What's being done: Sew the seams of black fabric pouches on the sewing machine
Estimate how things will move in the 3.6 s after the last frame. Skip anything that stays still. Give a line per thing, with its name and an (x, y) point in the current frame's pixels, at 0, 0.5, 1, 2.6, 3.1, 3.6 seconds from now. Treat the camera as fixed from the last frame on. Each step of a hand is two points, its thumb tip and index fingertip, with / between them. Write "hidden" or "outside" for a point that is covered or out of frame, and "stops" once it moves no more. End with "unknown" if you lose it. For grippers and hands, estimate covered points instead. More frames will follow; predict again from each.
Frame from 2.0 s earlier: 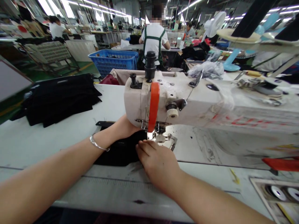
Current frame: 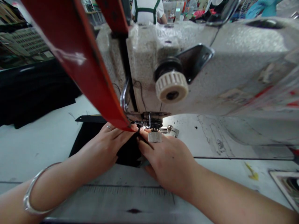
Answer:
black fabric zipper pouch: (110, 142) (110, 145) (93, 182) (94, 173) (94, 170) (78, 191)
metal thread snips: (144, 162) (148, 166) (141, 158) hidden hidden outside
left hand: (112, 147)/(139, 131) (123, 140)/(133, 134) (121, 137)/(118, 133) (128, 146)/(135, 145) (129, 144)/(137, 142) (119, 142)/(128, 139)
right hand: (141, 160)/(137, 144) (149, 161)/(136, 144) (144, 162)/(135, 152) unknown

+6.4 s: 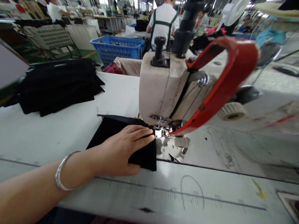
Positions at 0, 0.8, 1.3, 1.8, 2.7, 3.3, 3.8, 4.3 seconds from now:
black fabric zipper pouch: (121, 140) (121, 138) (121, 137) (120, 135) (120, 133) (121, 133) (121, 131) (122, 127)
metal thread snips: hidden hidden hidden hidden hidden (169, 186) (165, 180) (162, 175)
left hand: (136, 161)/(154, 138) (132, 155)/(156, 138) (132, 155)/(156, 140) (132, 153)/(156, 138) (131, 152)/(155, 136) (142, 157)/(151, 152) (143, 151)/(153, 145) (145, 145)/(153, 142)

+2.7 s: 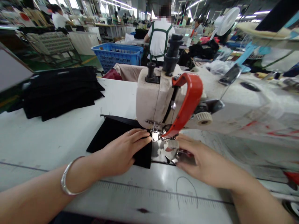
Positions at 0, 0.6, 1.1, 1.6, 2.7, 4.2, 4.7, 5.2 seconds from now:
black fabric zipper pouch: (119, 137) (120, 137) (120, 135) (121, 131) (126, 134) (121, 116) (121, 116) (125, 181)
metal thread snips: hidden (165, 187) (161, 182) (159, 177) (166, 179) (159, 162) (160, 161) (157, 170)
left hand: (129, 155)/(152, 140) (140, 160)/(149, 155) (141, 154)/(151, 149) (142, 149)/(150, 145) (147, 155)/(152, 159) unknown
right hand: (177, 155)/(170, 152) (161, 176)/(150, 173) (161, 177)/(148, 170) (160, 171)/(147, 162) (168, 170)/(156, 167) (161, 152)/(153, 144) (161, 153)/(153, 143) (165, 166)/(149, 151)

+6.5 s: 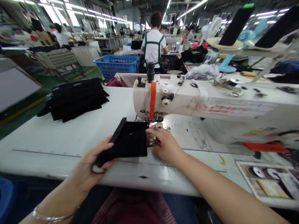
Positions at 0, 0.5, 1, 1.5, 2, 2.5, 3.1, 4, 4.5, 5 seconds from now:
black fabric zipper pouch: (127, 142) (131, 147) (132, 149) (133, 150) (133, 148) (133, 148) (133, 144) (132, 125) (132, 119) (131, 112)
metal thread snips: (154, 143) (150, 182) (154, 205) (158, 210) (157, 208) (158, 204) (155, 185) (151, 163) (152, 150) (153, 144)
right hand: (157, 143)/(144, 134) (151, 175)/(150, 177) (152, 182)/(147, 183) (156, 185)/(149, 186) (155, 184)/(148, 185) (154, 182)/(149, 183) (148, 179)/(144, 180) (152, 147)/(145, 148) (155, 143)/(148, 138) (155, 139)/(149, 132)

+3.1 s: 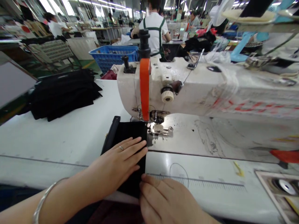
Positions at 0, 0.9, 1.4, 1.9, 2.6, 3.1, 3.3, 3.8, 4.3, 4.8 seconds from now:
black fabric zipper pouch: (126, 149) (125, 125) (126, 117) (125, 108) (120, 147) (119, 144) (119, 137) (119, 133) (118, 120) (120, 110)
metal thread snips: (151, 208) (148, 176) (150, 155) (151, 148) (153, 154) (153, 155) (161, 158) (155, 159) (152, 150) (161, 139)
left hand: (139, 163)/(150, 150) (132, 155)/(142, 154) (138, 136)/(143, 138) unknown
right hand: (143, 199)/(139, 197) (149, 155)/(141, 155) (154, 147)/(145, 140) (154, 141)/(147, 132) (161, 148)/(145, 139) (163, 151)/(146, 140) (166, 153)/(146, 146) (162, 153)/(146, 145) (160, 146)/(148, 133) (158, 135)/(161, 138)

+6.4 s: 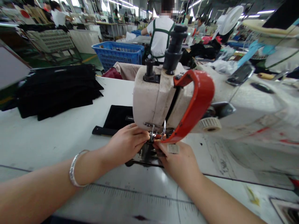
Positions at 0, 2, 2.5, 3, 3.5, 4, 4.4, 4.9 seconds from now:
metal thread snips: (159, 156) hidden hidden (152, 189) outside outside outside outside
black fabric zipper pouch: hidden (34, 76) (43, 75) (60, 126) (88, 208) hidden hidden hidden
left hand: (147, 138)/(150, 141) outside (38, 74)/(37, 71) unknown

